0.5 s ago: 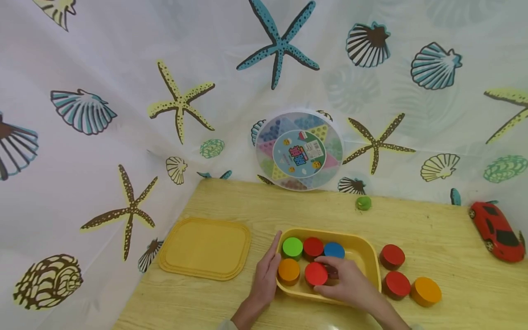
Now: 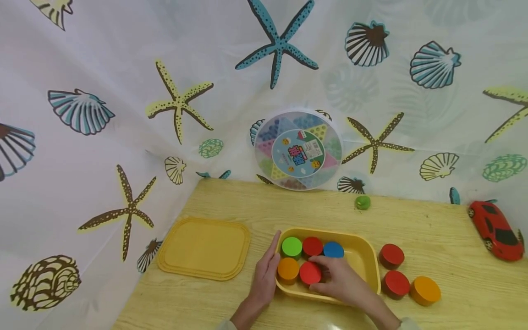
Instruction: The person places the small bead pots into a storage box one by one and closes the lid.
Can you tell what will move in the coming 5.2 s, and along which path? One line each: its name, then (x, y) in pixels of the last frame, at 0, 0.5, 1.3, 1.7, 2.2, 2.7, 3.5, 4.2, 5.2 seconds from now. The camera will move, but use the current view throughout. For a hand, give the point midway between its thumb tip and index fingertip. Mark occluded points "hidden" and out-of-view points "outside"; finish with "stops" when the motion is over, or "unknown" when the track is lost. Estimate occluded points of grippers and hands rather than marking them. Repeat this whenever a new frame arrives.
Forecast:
red bead pot: (391, 257) (391, 257) (391, 257) (391, 257) (391, 255) (391, 255) (395, 249) (380, 249) (340, 276)
right hand: (289, 264) (293, 262) (358, 241) (367, 239) (363, 243) (362, 243) (365, 238) (351, 238) (314, 264)

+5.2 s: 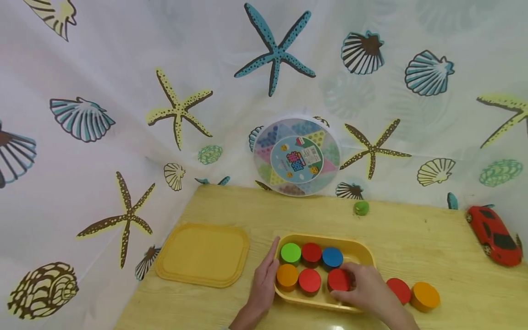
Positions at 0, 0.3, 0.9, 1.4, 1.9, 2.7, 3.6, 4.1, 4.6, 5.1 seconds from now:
orange bead pot: (425, 296) (425, 296) (425, 296) (425, 296) (425, 296) (426, 296) (431, 288) (406, 266) (367, 257) (356, 260)
right hand: (313, 270) (312, 270) (322, 256) (366, 248) (390, 268) (394, 279) (397, 271) (375, 252) (340, 246) (329, 250)

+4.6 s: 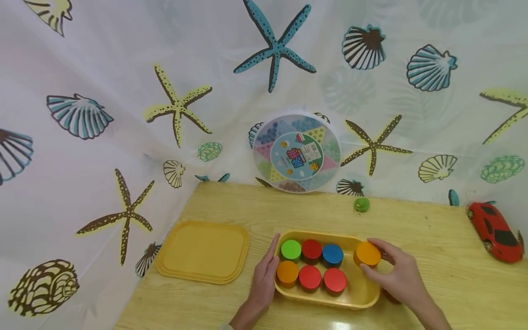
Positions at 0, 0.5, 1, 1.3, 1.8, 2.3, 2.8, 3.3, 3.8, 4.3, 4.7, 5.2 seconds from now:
orange bead pot: (367, 255) (356, 258) stops
red bead pot: (397, 289) (397, 289) (397, 289) (397, 289) (397, 289) (397, 289) (397, 288) (398, 289) (397, 289) (400, 287) (397, 285) (383, 273)
right hand: (340, 243) (329, 247) (327, 252) (327, 251) (349, 243) (365, 255) (365, 268) (366, 271) (366, 272) (369, 270) (367, 267) (353, 258)

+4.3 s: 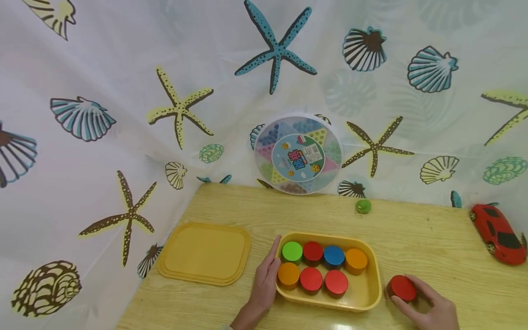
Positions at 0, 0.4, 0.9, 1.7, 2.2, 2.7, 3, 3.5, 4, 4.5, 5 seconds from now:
red bead pot: (402, 289) (399, 286) (385, 275) (359, 279) (358, 282) stops
left hand: (263, 237) (264, 237) (263, 238) (264, 237) (263, 238) (262, 238) (242, 235) (186, 229) (162, 228) (163, 229) (170, 230)
right hand: (371, 272) (369, 268) (355, 260) (330, 266) (327, 272) (325, 263) (307, 257) (255, 282) (227, 284) (227, 266) (225, 260)

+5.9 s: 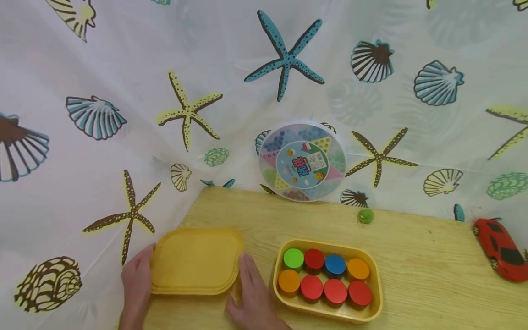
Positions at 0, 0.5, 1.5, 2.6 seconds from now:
yellow storage box lid: (196, 261) (200, 245) (268, 226) (333, 268)
left hand: (149, 236) (153, 224) (204, 214) (268, 236)
right hand: (225, 264) (228, 242) (310, 217) (354, 252)

